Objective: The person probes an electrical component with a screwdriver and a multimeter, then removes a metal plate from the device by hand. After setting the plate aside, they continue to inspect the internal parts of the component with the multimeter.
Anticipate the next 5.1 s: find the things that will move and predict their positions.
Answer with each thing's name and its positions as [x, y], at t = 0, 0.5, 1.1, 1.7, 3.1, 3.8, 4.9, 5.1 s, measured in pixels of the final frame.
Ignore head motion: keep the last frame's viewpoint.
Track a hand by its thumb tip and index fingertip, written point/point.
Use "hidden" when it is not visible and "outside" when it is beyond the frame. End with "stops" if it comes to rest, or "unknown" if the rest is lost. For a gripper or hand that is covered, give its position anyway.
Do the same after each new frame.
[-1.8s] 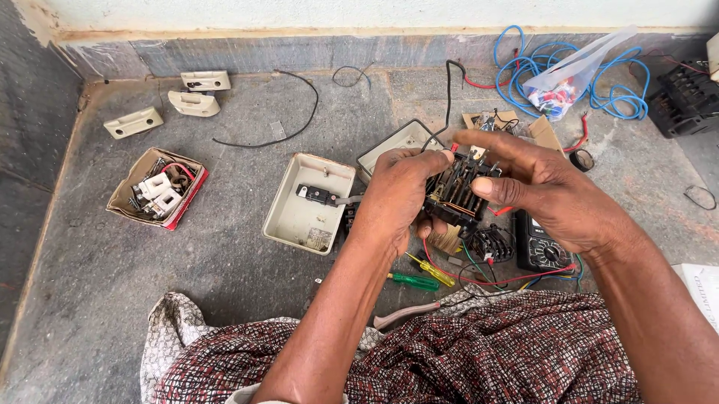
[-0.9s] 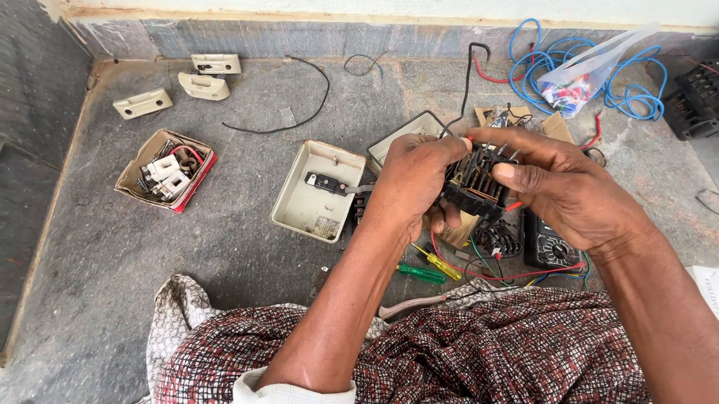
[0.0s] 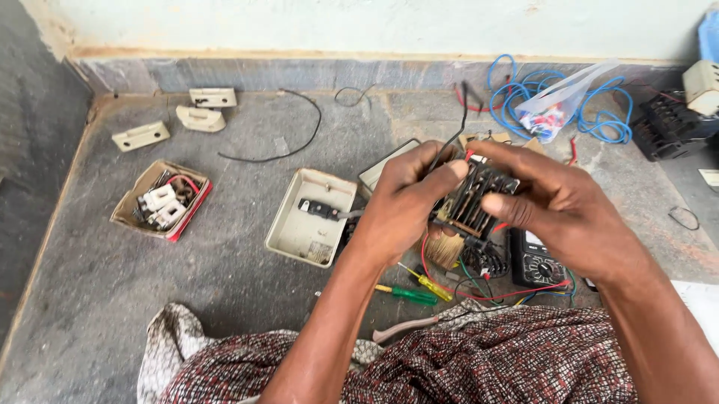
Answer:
black electrical relay block: [473, 200] [487, 208] [479, 217] [481, 224] [474, 228] [476, 226] [481, 235] [461, 251]
left hand: [463, 167]/[469, 175] [474, 175]/[487, 160] [474, 181]/[486, 163] [486, 190]/[487, 172] [482, 191]/[483, 171] [474, 192]/[485, 179] [476, 196]/[486, 182] [450, 213]/[456, 208]
right hand: [487, 204]/[475, 149] [494, 218]/[492, 156] [527, 218]/[500, 160] [502, 182]/[495, 174] [495, 189]/[487, 178] [493, 188]/[492, 184] [492, 189]/[483, 176] [475, 201]/[466, 197]

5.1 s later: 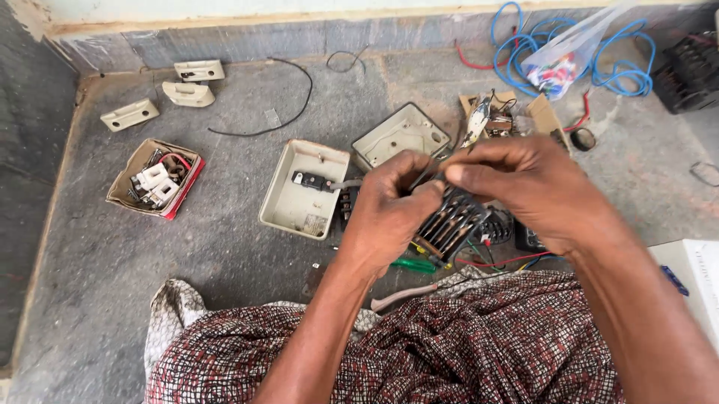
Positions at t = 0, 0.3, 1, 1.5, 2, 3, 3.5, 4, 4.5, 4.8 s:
black electrical relay block: [447, 224] [369, 240] [363, 242] [363, 237] [364, 242] [373, 254] [383, 252] stops
yellow screwdriver: [420, 255] [420, 255] [441, 240] [433, 251] [352, 252] [362, 261] [376, 307] stops
left hand: [435, 187]/[441, 181] [346, 229]/[346, 219] [337, 240]/[330, 221] [336, 236]/[339, 219] [342, 242]/[343, 226] [351, 245]/[356, 234] stops
right hand: [460, 173]/[452, 169] [425, 234]/[427, 227] [463, 218]/[461, 204] [426, 238]/[435, 214] [351, 249]/[365, 204] [368, 251]/[380, 212] [391, 286]/[405, 271] [382, 288]/[392, 271] stops

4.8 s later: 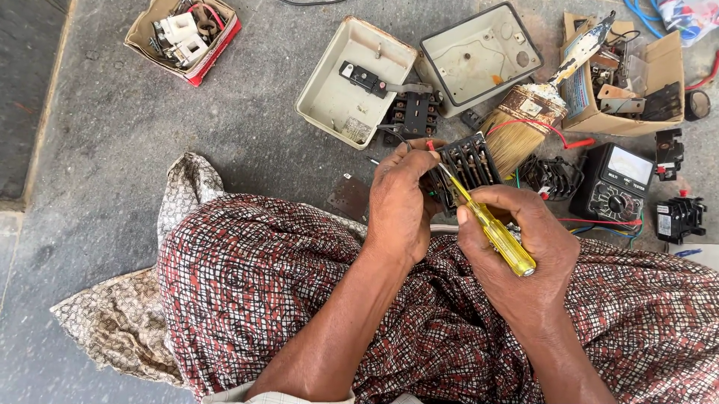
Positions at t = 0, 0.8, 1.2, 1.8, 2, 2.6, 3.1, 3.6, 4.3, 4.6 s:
black electrical relay block: [465, 168] [462, 167] [461, 167] [456, 172] [455, 171] [469, 175] [469, 181] [471, 180] [405, 144] [328, 115]
yellow screwdriver: [493, 229] [491, 227] [490, 223] [467, 235] [472, 231] [594, 231] [529, 183] [532, 190] [499, 168] [495, 184]
left hand: [430, 156]/[440, 146] [428, 156]/[439, 145] [428, 155]/[438, 144] [428, 160]/[436, 151] [427, 159]/[435, 150] [436, 158]/[445, 147] [439, 160]/[452, 149] [436, 157]/[457, 147] [378, 125]/[387, 115] [300, 110]/[300, 98]
right hand: [463, 212]/[478, 195] [462, 210]/[477, 193] [458, 208]/[474, 190] [463, 240]/[450, 217] [464, 233]/[454, 214] [530, 206]/[541, 186] [466, 225]/[514, 149] [465, 225]/[518, 156] [505, 177]/[499, 160] [497, 198]/[494, 179]

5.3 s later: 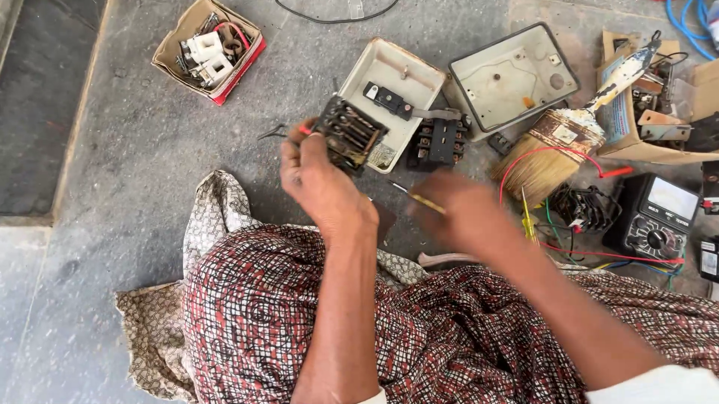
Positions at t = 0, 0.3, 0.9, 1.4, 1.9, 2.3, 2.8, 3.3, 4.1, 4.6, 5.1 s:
black electrical relay block: [349, 134] [359, 136] [392, 145] [459, 186] [481, 197] [478, 199] [482, 205] [488, 212] stops
brown slotted plate: [383, 221] [415, 212] [487, 192] [550, 218] [563, 200] [527, 194] [554, 187] [532, 199] [501, 217] [514, 208] [499, 216]
left hand: [318, 137]/[315, 125] [327, 135]/[326, 119] [362, 137]/[367, 124] [440, 169]/[455, 154] [453, 172]/[479, 164] [453, 169]/[480, 167] [461, 170]/[489, 171] [471, 174]/[496, 169] stops
right hand: [418, 207]/[419, 189] [389, 234]/[368, 199] [498, 202]/[491, 187] [571, 231]/[578, 225] [594, 195]/[582, 188] [557, 202]/[555, 176] [587, 185]/[589, 158] [563, 198]/[565, 174] [527, 211]/[525, 188] [545, 203]/[544, 182] [526, 210]/[526, 189]

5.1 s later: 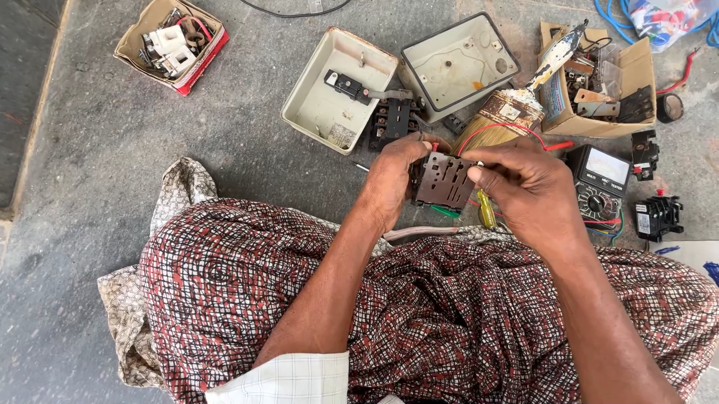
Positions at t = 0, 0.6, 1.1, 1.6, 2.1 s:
left hand: [424, 145]/[444, 146] [430, 147]/[446, 148] [433, 139]/[446, 146] [437, 157]/[447, 150] [441, 159]/[448, 148]
right hand: [472, 176]/[471, 157] [476, 174]/[469, 157] [475, 175]/[468, 155] [465, 190]/[461, 150] [452, 212]/[457, 148]

